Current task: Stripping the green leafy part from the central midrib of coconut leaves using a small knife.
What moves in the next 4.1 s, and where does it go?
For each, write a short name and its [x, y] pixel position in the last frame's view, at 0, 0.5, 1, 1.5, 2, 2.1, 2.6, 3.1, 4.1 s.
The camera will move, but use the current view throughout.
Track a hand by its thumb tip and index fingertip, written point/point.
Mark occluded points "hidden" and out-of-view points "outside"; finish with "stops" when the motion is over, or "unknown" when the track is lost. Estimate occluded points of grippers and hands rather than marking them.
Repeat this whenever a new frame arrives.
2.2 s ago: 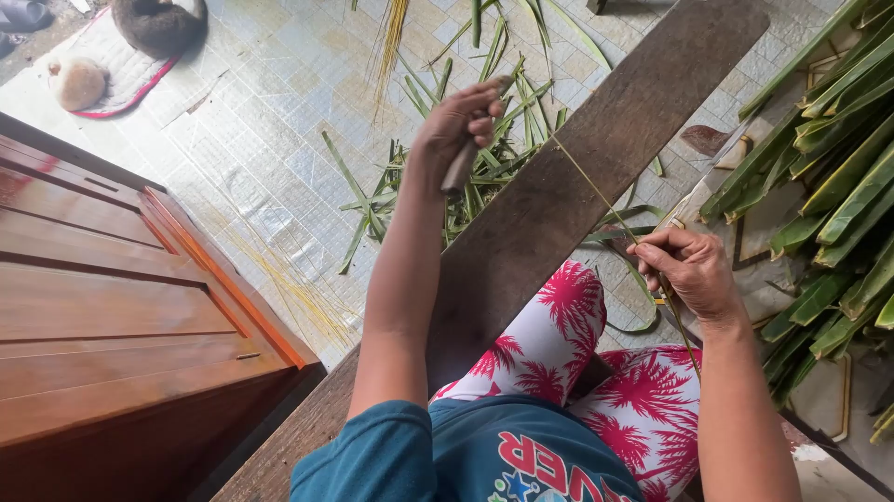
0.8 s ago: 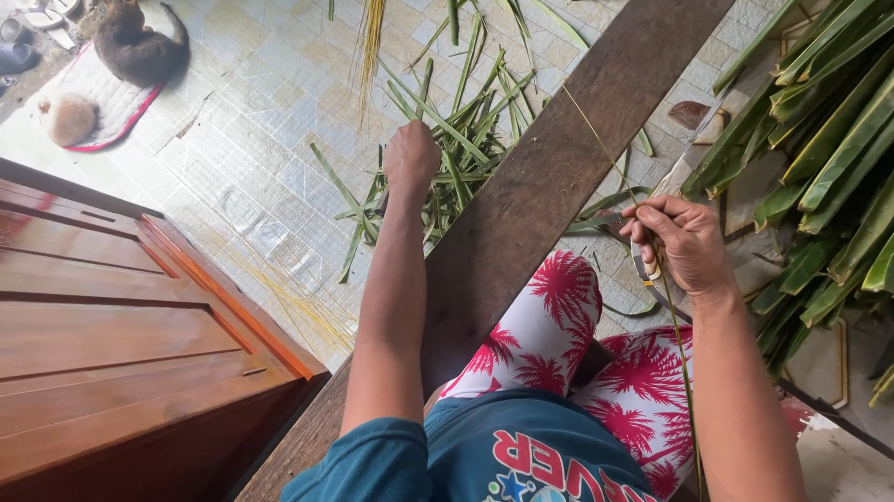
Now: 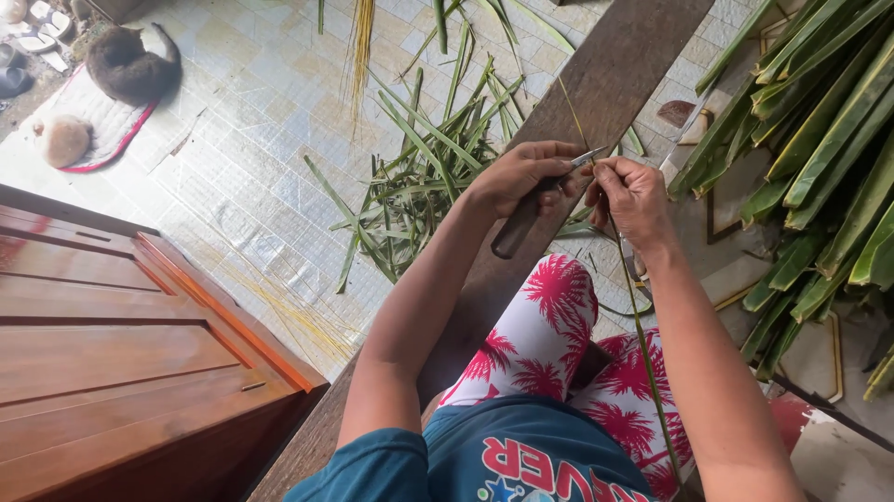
small wooden-handled knife: [539, 199] [531, 196] [536, 199] [477, 163] [536, 204] [537, 203] [491, 177] [536, 197] [536, 196]
thin coconut leaf midrib: [616, 231] [607, 233] [600, 206] [600, 210] [605, 207] [605, 208] [601, 212] [613, 208] [601, 203]
left hand: [564, 165]/[579, 150] [552, 155]/[563, 138] [561, 170]/[568, 161] [493, 118]/[497, 106] [565, 171]/[574, 157] [567, 174]/[576, 161] [513, 129]/[519, 118] [566, 154]/[572, 142] [562, 164]/[569, 155]
right hand: [595, 168]/[585, 175] [581, 176]/[572, 186] [582, 179]/[575, 190] [586, 192]/[575, 197] [590, 182]/[581, 186] [590, 183]/[582, 189] [584, 194]/[575, 194] [594, 174]/[590, 171] [581, 183]/[576, 179]

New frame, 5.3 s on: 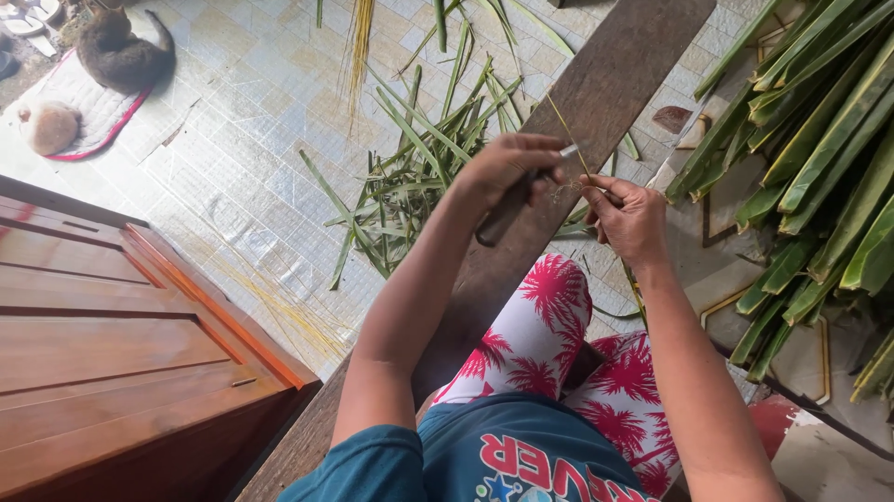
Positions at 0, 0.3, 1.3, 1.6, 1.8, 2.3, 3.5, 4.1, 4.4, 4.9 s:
small wooden-handled knife: [521, 192] [525, 198] [533, 203] [516, 181] [492, 168] [417, 132] [509, 185] [448, 134] [485, 169] [537, 206]
left hand: [550, 153]/[558, 138] [555, 166]/[564, 154] [564, 170]/[572, 158] [538, 147]/[546, 136] [513, 119]/[516, 109] [394, 71]/[399, 51] [538, 153]/[549, 143] [444, 82]/[453, 68] [512, 119]/[519, 101] [567, 173]/[577, 162]
right hand: [583, 190]/[582, 181] [581, 193]/[580, 184] [581, 188]/[576, 181] [578, 192]/[576, 183] [579, 193]/[577, 184] [577, 197]/[570, 191] [580, 190]/[573, 196] [575, 202]/[563, 201] [596, 183]/[578, 180] [594, 180]/[579, 188]

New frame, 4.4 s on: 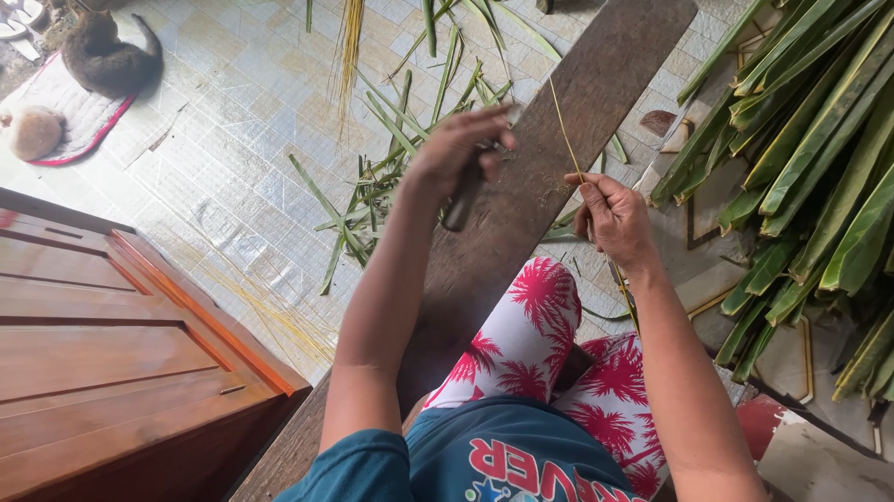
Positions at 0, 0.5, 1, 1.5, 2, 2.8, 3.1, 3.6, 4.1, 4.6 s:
small wooden-handled knife: [474, 170] [526, 207] [510, 188] [440, 146] [505, 193] [515, 198] [505, 186] [428, 136] [358, 131] [516, 202]
thin coconut leaf midrib: [594, 209] [591, 205] [586, 208] [577, 217] [591, 208] [586, 206] [584, 207] [578, 214] [587, 207] [583, 206]
left hand: [500, 120]/[506, 103] [555, 174]/[565, 163] [537, 154]/[546, 144] [445, 90]/[450, 79] [536, 155]/[542, 142] [543, 162]/[553, 152] [532, 152]/[539, 142] [416, 77]/[427, 60] [313, 86]/[328, 83] [560, 187]/[552, 189]
right hand: [584, 183]/[566, 181] [581, 181]/[567, 189] [574, 188]/[560, 198] [563, 202]/[550, 212] [585, 184]/[568, 180] [579, 186]/[566, 192] [577, 189]/[562, 194] [566, 207]/[554, 211] [585, 189]/[570, 195] [577, 193]/[565, 198]

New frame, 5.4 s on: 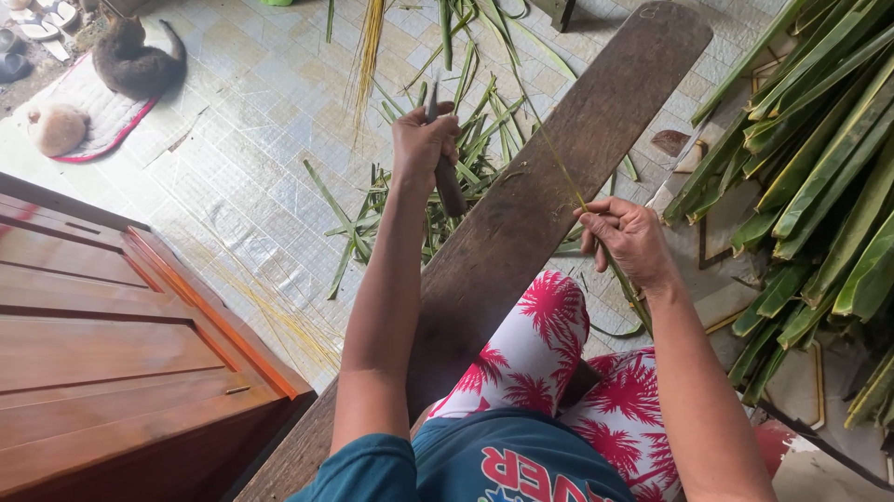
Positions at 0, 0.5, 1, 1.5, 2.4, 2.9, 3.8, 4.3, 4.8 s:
small wooden-handled knife: [440, 151] [534, 216] [540, 214] [533, 211] [492, 186] [411, 147] [540, 215] [527, 206] [500, 188]
thin coconut leaf midrib: [592, 219] [598, 213] [596, 215] [595, 217] [584, 227] [578, 232] [597, 215] [593, 216] [587, 220]
left hand: [453, 117]/[449, 109] [563, 186]/[574, 174] [564, 185]/[573, 176] [558, 186]/[565, 177] [509, 149]/[512, 138] [400, 104]/[396, 89] [564, 188]/[573, 176] [550, 178]/[556, 168] [519, 153]/[523, 143]
right hand: [579, 215]/[578, 212] [592, 202]/[584, 203] [591, 206]/[583, 207] [589, 210]/[584, 206] [577, 222]/[570, 219] [573, 231]/[566, 227] [585, 212]/[587, 201] [583, 215]/[582, 203] [577, 222]/[577, 212]

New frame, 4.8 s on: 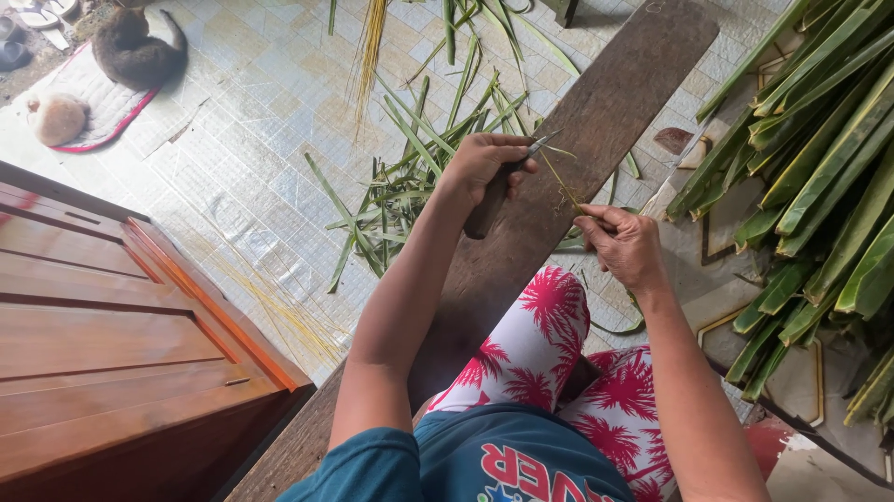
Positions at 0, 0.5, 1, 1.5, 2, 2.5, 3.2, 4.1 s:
small wooden-handled knife: [500, 184] [472, 165] [411, 147] [526, 208] [532, 211] [515, 199] [484, 178] [524, 206]
left hand: [521, 148]/[525, 138] [486, 129]/[488, 121] [409, 104]/[407, 94] [553, 180]/[562, 170] [557, 185]/[567, 178] [540, 168]/[547, 159] [510, 130]/[514, 117] [548, 177]/[557, 168]

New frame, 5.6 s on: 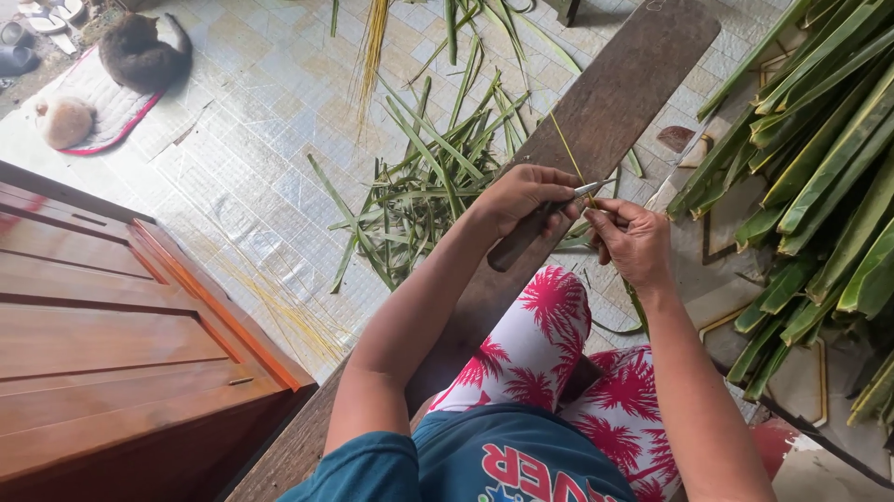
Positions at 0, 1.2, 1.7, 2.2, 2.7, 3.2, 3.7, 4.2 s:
small wooden-handled knife: [539, 219] [463, 166] [539, 218] [528, 216] [498, 192] [520, 210] [472, 180] [424, 146]
thin coconut leaf midrib: [596, 212] [590, 214] [596, 214] [593, 217] [588, 220] [587, 219] [583, 225] [579, 223]
left hand: [566, 193]/[576, 182] [476, 117]/[480, 105] [564, 194]/[573, 182] [556, 190]/[565, 182] [520, 154]/[525, 144] [547, 184]/[553, 179] [495, 140]/[500, 133] [416, 96]/[422, 83]
right hand: [586, 211]/[590, 203] [583, 220]/[580, 211] [591, 210]/[582, 209] [587, 213]/[580, 208] [584, 216]/[575, 212] [583, 216]/[574, 211] [577, 224]/[571, 218] [571, 229]/[566, 216]

